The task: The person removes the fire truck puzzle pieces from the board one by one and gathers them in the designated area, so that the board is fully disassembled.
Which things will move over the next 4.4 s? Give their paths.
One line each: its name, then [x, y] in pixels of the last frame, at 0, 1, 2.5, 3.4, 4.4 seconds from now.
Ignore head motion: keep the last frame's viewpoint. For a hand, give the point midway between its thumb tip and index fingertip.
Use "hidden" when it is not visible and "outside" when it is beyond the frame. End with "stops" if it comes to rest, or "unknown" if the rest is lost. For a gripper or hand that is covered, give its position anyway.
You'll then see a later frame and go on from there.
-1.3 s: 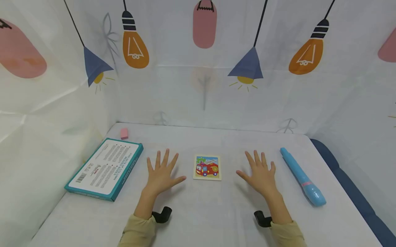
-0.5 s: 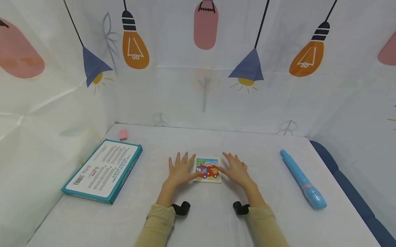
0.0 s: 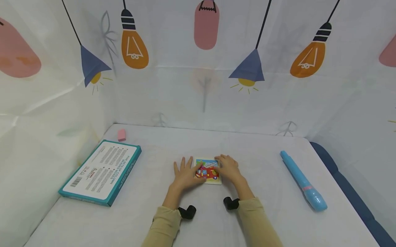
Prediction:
puzzle piece with blue sky and ladder tip: [215, 163] [222, 160] [259, 164] [273, 167] [273, 168]
right hand: [215, 165] [224, 162] [263, 166] [280, 169] [256, 161]

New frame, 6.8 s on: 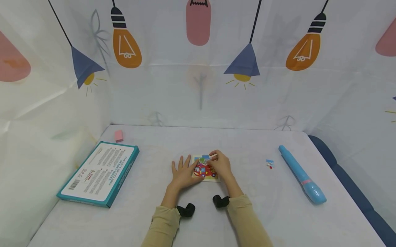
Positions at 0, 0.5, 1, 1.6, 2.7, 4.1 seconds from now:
puzzle piece with blue sky and green tab: [206, 158] [221, 154] [233, 155] [252, 159] [259, 161] [259, 162]
right hand: [209, 160] [225, 155] [238, 156] [259, 161] [267, 163] [239, 155]

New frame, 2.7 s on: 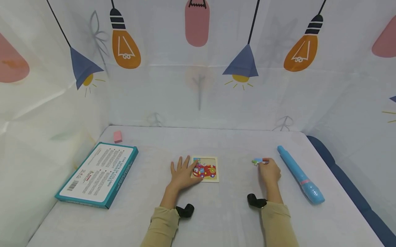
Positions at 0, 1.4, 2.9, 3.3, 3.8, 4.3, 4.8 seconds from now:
puzzle piece with green tree: [197, 161] [197, 161] [197, 161] [197, 161] [196, 160] [205, 157] [224, 156]
right hand: [265, 163] [237, 155] [203, 163] [200, 166] [199, 163] [208, 157] [228, 155]

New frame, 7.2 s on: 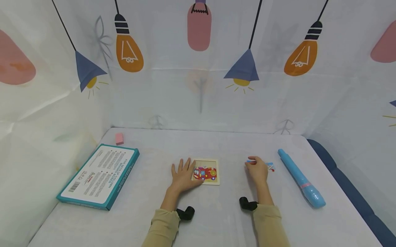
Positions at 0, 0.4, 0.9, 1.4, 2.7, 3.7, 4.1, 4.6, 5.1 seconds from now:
red puzzle piece with yellow hose reel: [213, 172] [213, 172] [213, 172] [212, 172] [235, 162] [268, 172] [272, 172] stops
left hand: [199, 173] [202, 174] [204, 177] stops
right hand: [250, 162] [236, 161] [219, 168] [213, 174] [238, 163] [274, 173] [279, 174] [279, 172] [257, 163]

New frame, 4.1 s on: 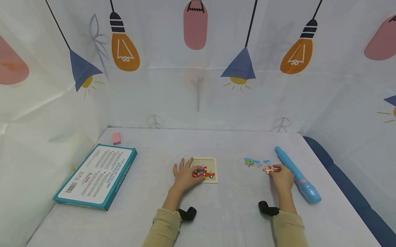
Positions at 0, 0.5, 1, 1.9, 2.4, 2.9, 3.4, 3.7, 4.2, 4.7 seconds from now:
red puzzle piece with blue truck window: [203, 171] [203, 171] [203, 171] [203, 171] [203, 171] [203, 169] [209, 166] [222, 165] [244, 167] [259, 170]
right hand: [275, 171] [276, 169] [255, 161] [222, 161] [205, 169] [202, 170] [209, 165] [223, 164] [245, 166] [262, 171]

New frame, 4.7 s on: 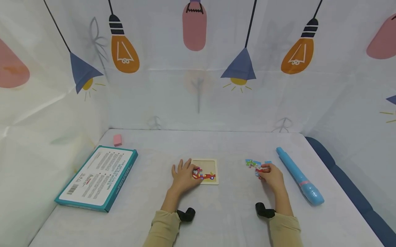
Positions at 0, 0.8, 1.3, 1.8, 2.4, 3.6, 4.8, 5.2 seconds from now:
puzzle piece with truck's cartoon face: [196, 172] [196, 172] [196, 172] [196, 172] [197, 171] [221, 163] [252, 168] [252, 169]
left hand: [200, 176] [200, 174] [196, 171] [193, 171] stops
right hand: [263, 172] [263, 169] [246, 162] [225, 161] [201, 170] [223, 164] [256, 170] [253, 169]

